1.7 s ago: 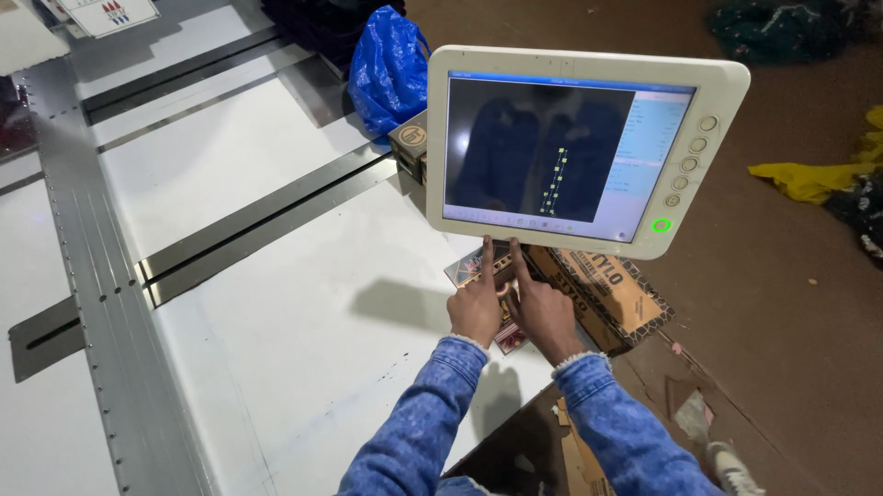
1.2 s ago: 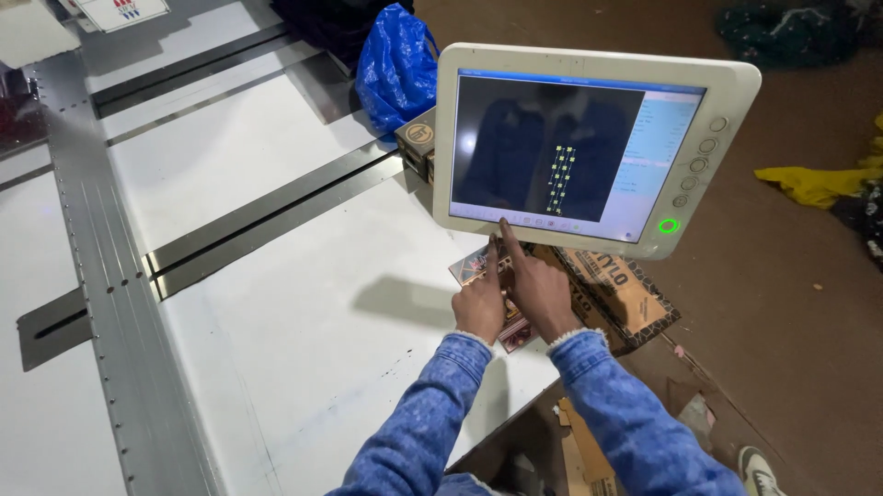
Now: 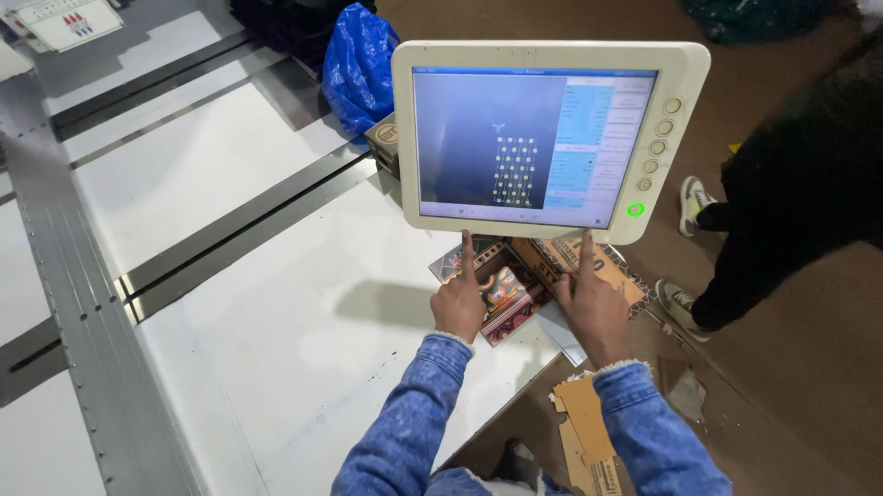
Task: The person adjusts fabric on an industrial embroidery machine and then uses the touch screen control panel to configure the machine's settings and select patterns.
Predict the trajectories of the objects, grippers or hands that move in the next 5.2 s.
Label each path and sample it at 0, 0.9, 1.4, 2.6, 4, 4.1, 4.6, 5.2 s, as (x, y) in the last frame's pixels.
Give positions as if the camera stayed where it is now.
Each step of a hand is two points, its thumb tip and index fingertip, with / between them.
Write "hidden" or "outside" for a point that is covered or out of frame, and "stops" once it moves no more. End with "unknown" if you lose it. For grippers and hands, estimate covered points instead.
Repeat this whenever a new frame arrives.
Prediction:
left hand: (470, 298)/(463, 235) (471, 295)/(464, 236) (470, 295)/(465, 235) (490, 290)/(488, 234) (491, 291)/(487, 235) (490, 287)/(487, 235) (494, 285)/(490, 235) (497, 291)/(490, 234)
right hand: (562, 277)/(582, 231) (556, 266)/(598, 227) (512, 283)/(535, 235) (541, 270)/(555, 229) (538, 276)/(554, 237) (535, 279)/(552, 239) (555, 273)/(569, 230) (532, 277)/(547, 236)

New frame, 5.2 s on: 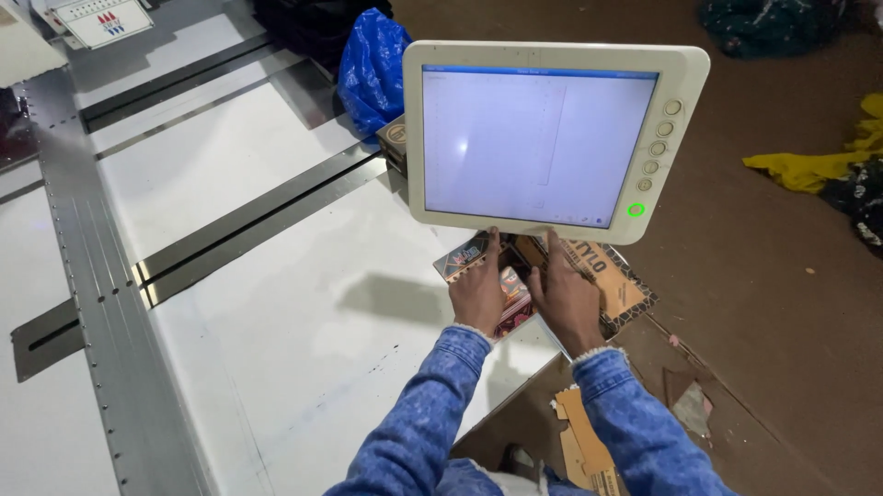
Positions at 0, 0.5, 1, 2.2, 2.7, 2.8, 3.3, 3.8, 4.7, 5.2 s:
right hand: (532, 272)/(549, 233) (522, 257)/(538, 207) (529, 238)/(544, 204) (569, 269)/(598, 235) (565, 272)/(590, 228) (559, 278)/(588, 231) (557, 278)/(588, 231) (558, 265)/(598, 224) (531, 278)/(564, 235) (529, 277)/(557, 235)

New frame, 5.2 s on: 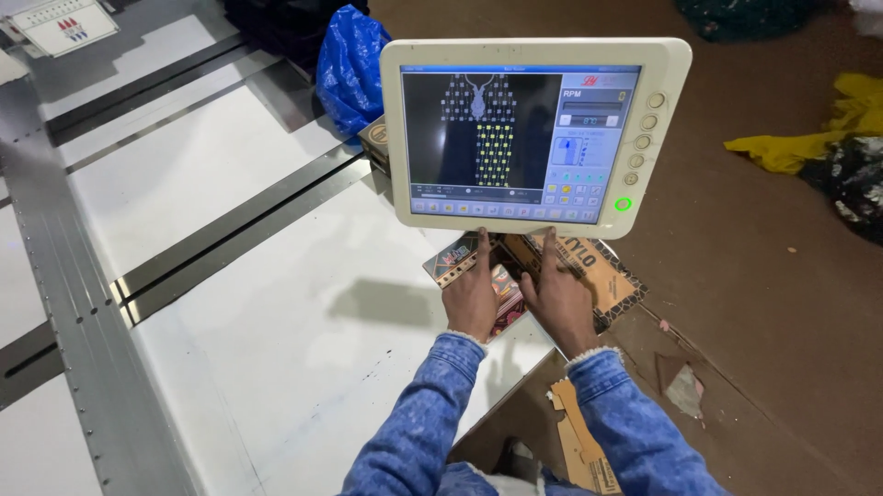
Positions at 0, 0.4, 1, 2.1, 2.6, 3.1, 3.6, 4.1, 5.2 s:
right hand: (521, 277)/(548, 233) (527, 272)/(544, 233) (522, 263)/(535, 219) (540, 274)/(564, 226) (552, 275)/(580, 224) (515, 278)/(530, 229) (511, 278)/(528, 231) (509, 272)/(518, 227) (497, 275)/(503, 225)

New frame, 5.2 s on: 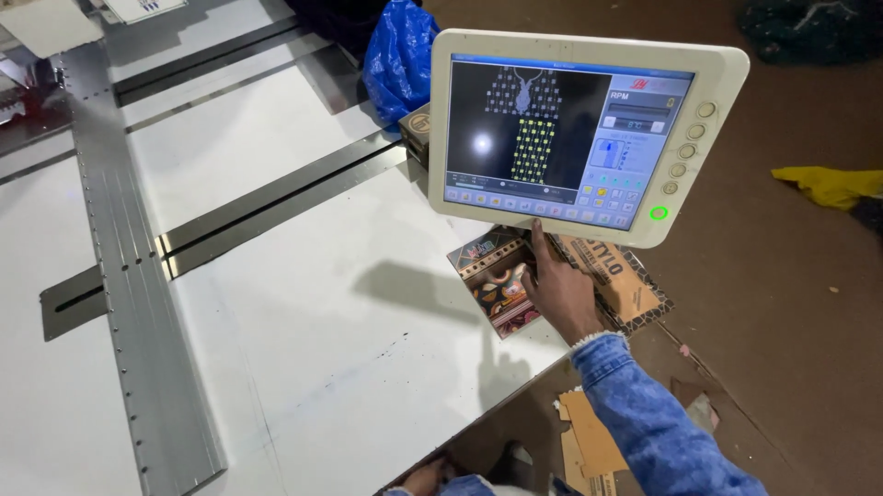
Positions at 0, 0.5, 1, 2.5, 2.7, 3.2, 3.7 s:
right hand: (526, 272)/(538, 223) (533, 278)/(538, 225) (522, 277)/(540, 223) (576, 273)/(603, 233) (573, 275)/(601, 236) (595, 178)/(612, 152) (600, 159)/(622, 121)

